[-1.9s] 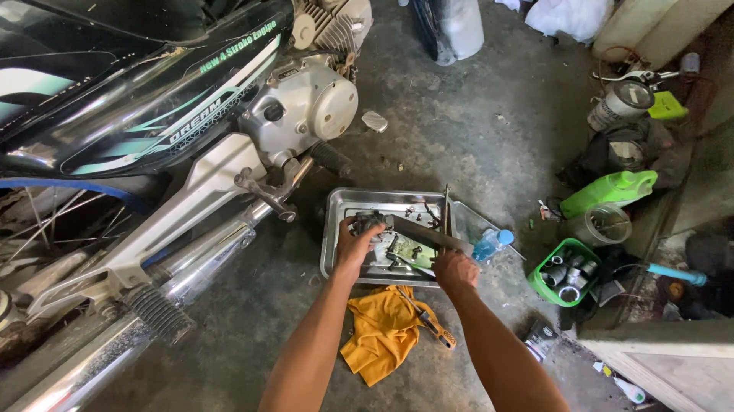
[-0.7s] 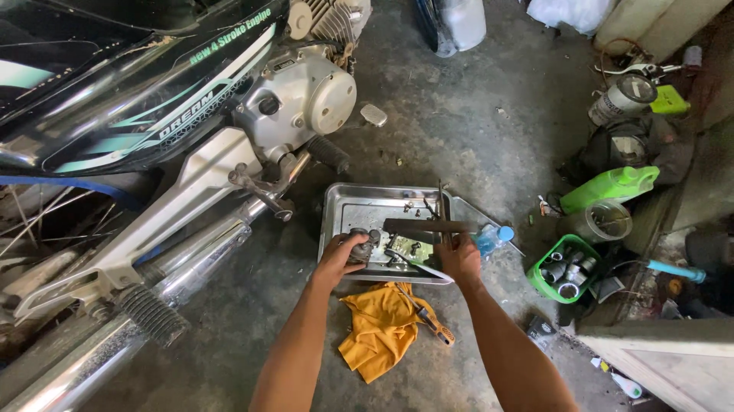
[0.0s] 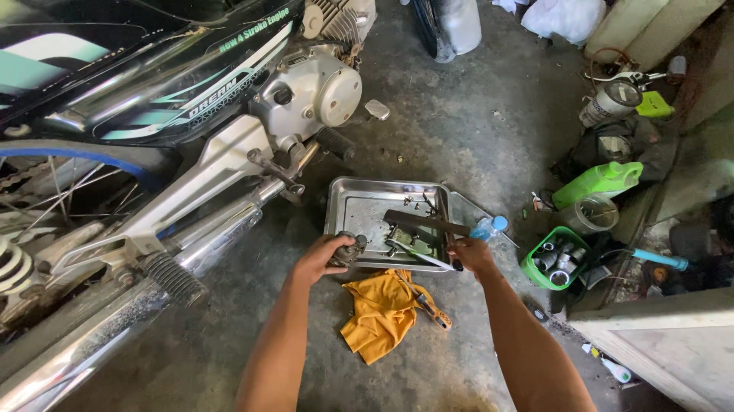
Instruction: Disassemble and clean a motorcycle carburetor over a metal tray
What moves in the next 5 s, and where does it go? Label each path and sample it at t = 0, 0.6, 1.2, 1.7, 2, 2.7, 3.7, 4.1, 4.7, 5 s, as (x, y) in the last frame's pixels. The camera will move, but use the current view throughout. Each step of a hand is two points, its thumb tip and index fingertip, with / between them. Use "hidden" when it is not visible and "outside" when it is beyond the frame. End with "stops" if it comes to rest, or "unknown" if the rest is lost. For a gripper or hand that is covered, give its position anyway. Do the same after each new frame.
grey metal carburetor: (347, 252) (327, 282) (328, 291) (328, 288) (331, 279) (332, 282) (329, 288) stops
long screwdriver with amber handle: (446, 235) (432, 261) (424, 258) (421, 247) (414, 240) (410, 226) (432, 211) (439, 202) (413, 213) (394, 212)
left hand: (356, 239)/(345, 242) (337, 257)/(332, 263) (333, 270)/(327, 274) (337, 267)/(329, 279) (339, 256)/(329, 271) (334, 256)/(319, 274) (390, 295)/(384, 297) (378, 246)/(378, 250) (409, 234)/(401, 235) (396, 228)/(395, 231)
right hand: (448, 248)/(452, 245) (459, 276)/(463, 281) (436, 275)/(437, 273) (436, 263)/(433, 261) (427, 262)/(426, 258) (416, 251)/(416, 243) (418, 248)/(418, 235) (422, 246)/(423, 228) (416, 250)/(410, 238) (411, 266)/(404, 260)

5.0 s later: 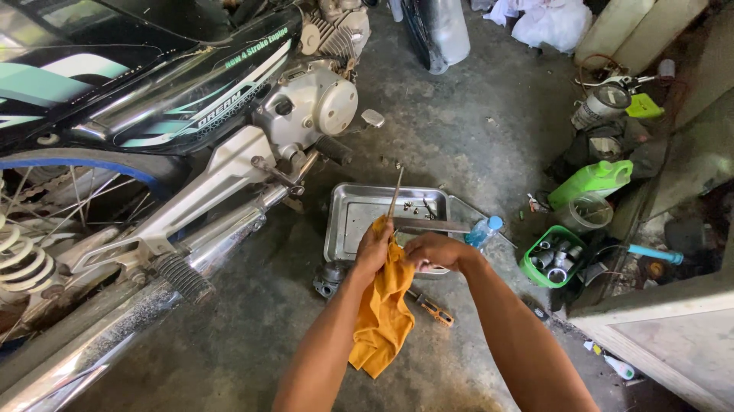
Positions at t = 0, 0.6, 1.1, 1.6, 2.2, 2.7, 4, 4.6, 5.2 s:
long screwdriver with amber handle: (391, 209) (395, 205) (403, 212) (399, 208) (419, 203) (412, 206) (385, 194) (400, 203) (413, 196)
orange cloth: (383, 303) (391, 296) (393, 296) (392, 296) (395, 295) (393, 290) (385, 291) (395, 289) (397, 286)
left hand: (393, 224)/(392, 228) (375, 221)/(379, 220) (390, 219)/(393, 213) (403, 224)/(395, 226) (410, 221)/(409, 241) (398, 205)/(397, 229) (380, 214)/(392, 218) (400, 211)/(400, 211) (412, 205)/(408, 225)
right hand: (409, 261)/(402, 256) (395, 239)/(387, 218) (398, 237)/(403, 215) (405, 236)/(396, 221) (407, 209)/(404, 215) (411, 206)/(405, 214) (389, 230)/(396, 232) (416, 207)/(402, 209) (410, 205)/(405, 208)

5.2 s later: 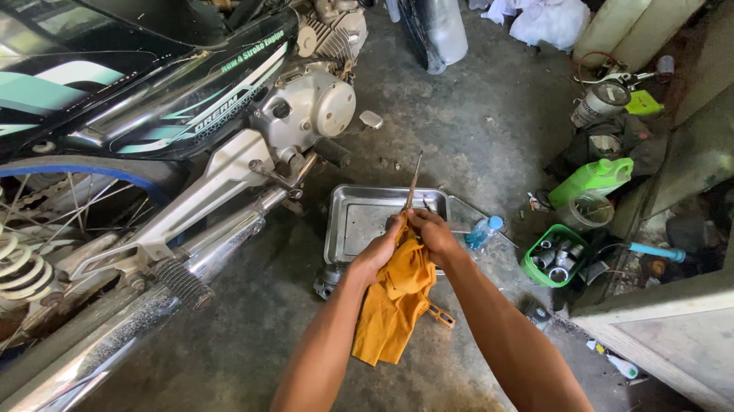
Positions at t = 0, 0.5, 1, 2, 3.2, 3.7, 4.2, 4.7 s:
long screwdriver with amber handle: (409, 200) (411, 197) (436, 190) (435, 196) (427, 204) (422, 206) (420, 208) (436, 192)
left hand: (408, 210)/(405, 230) (393, 211)/(396, 227) (378, 212)/(401, 217) (408, 238)/(405, 229) (410, 237)/(407, 231) (411, 242)/(407, 237) (412, 243)/(409, 240) (401, 227)/(392, 207)
right hand: (407, 209)/(402, 212) (404, 203)/(401, 204) (432, 194)/(425, 195) (426, 192)/(429, 198) (422, 193)/(418, 208) (420, 196)/(415, 211) (419, 199)/(414, 211) (429, 186)/(433, 195)

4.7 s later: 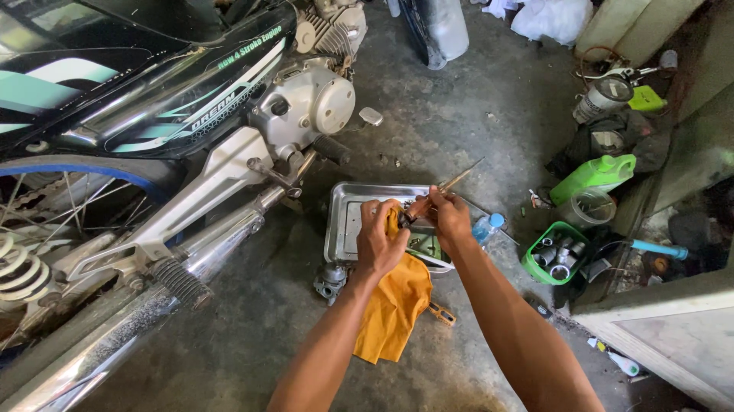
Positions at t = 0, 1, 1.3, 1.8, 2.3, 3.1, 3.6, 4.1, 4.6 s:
long screwdriver with amber handle: (439, 190) (436, 186) (436, 187) (437, 187) (447, 188) (450, 197) (454, 199) (423, 202) (415, 207)
orange cloth: (393, 298) (392, 299) (391, 300) (391, 305) (392, 307) (393, 310) (390, 313) (389, 308) (389, 307)
left hand: (404, 225)/(396, 205) (400, 226)/(392, 218) (399, 229)/(389, 216) (408, 224)/(398, 226) (399, 221)/(396, 230) (404, 225)/(400, 237) (400, 239)/(396, 247) (403, 235)/(392, 233) (406, 242)/(403, 241)
right hand: (432, 184)/(437, 192) (421, 182)/(429, 187) (426, 180)/(434, 186) (428, 180)/(428, 188) (423, 183)/(433, 190) (436, 183)/(438, 197) (446, 180)/(443, 197) (413, 222)/(413, 213) (406, 235)/(406, 226)

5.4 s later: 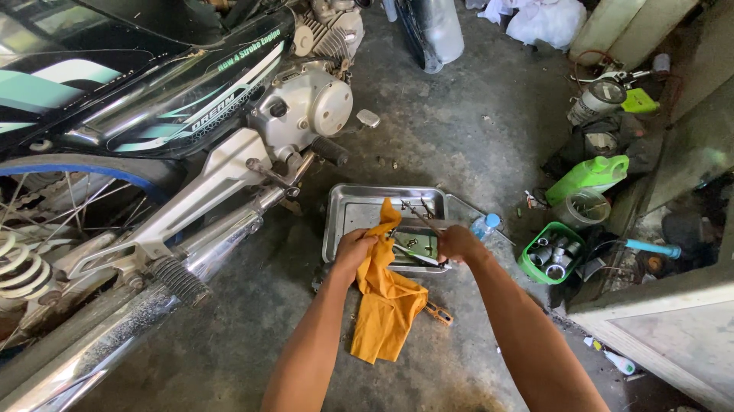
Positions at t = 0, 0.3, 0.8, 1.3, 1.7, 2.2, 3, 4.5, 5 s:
long screwdriver with amber handle: (429, 225) (435, 235) (438, 239) (438, 240) (437, 237) (438, 235) (421, 202) (398, 188) (382, 190)
orange cloth: (385, 292) (385, 292) (386, 293) (385, 294) (387, 294) (385, 294) (390, 296) (397, 278) (391, 274)
left hand: (377, 238)/(376, 234) (375, 233)/(376, 232) (380, 234)/(380, 233) (378, 235)/(378, 236) (380, 234)/(380, 235) (382, 234)/(382, 233) (369, 230)/(373, 231) (380, 219)/(381, 221) (367, 218)/(366, 207)
right hand: (442, 252)/(445, 257) (454, 264)/(457, 265) (456, 266)/(459, 269) (455, 273)/(461, 269) (446, 268)/(450, 266) (446, 262)/(448, 264) (414, 201)/(413, 202) (396, 205)/(399, 222) (405, 222)/(392, 217)

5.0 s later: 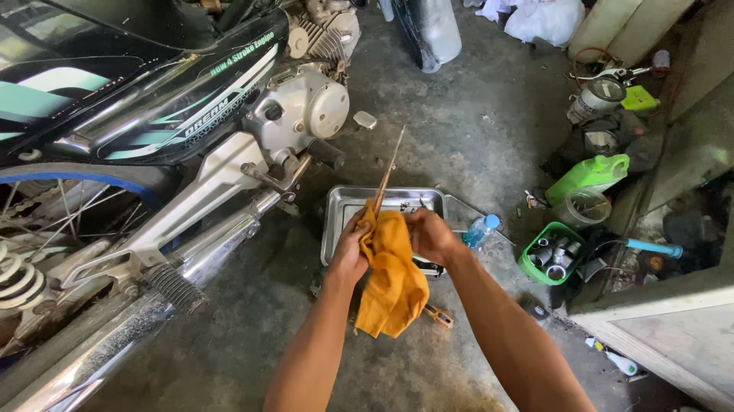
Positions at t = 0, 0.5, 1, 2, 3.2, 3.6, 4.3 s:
long screwdriver with amber handle: (382, 191) (402, 188) (399, 176) (360, 207) (344, 226) (358, 224) (362, 224)
orange cloth: (392, 275) (392, 261) (399, 258) (403, 261) (403, 256) (410, 258) (402, 272)
left hand: (367, 219)/(367, 208) (383, 220)/(384, 207) (396, 217)/(400, 234) (378, 199)/(378, 202) (346, 199)/(358, 208) (321, 208)/(332, 201) (337, 205)/(353, 198)
right hand: (405, 222)/(392, 217) (399, 221)/(404, 210) (404, 210)/(416, 199) (428, 211)/(420, 205) (396, 208)/(394, 211) (412, 204)/(415, 215) (389, 242)/(394, 237)

